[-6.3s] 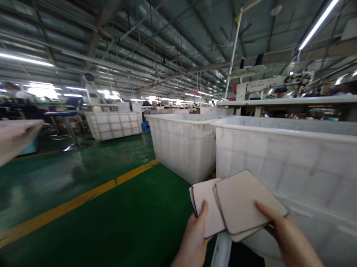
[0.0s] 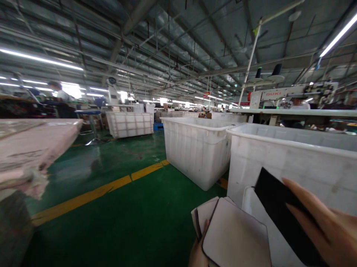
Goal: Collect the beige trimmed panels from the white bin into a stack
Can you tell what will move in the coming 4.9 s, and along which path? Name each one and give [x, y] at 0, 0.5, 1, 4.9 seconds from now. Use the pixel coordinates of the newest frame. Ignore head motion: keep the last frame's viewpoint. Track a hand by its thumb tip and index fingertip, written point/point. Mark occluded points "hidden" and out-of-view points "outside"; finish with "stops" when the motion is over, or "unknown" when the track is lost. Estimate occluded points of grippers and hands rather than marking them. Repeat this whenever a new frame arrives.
beige panel with black back: hidden [227, 243] [249, 235] hidden

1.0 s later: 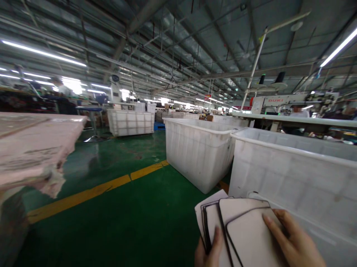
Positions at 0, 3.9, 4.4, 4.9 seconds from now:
stack of beige trimmed panels: [224, 226] hidden hidden [233, 248]
right hand: [269, 217]/[268, 214] outside unknown

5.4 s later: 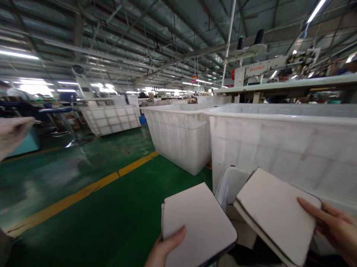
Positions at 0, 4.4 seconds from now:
left hand: [186, 223]/[186, 222] [180, 218]/[174, 217]

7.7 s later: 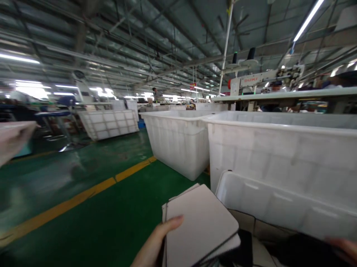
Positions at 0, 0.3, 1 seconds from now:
stack of beige trimmed panels: [200, 225] [186, 218] [188, 226]
small bunch of beige panels: hidden [247, 228] [212, 230]

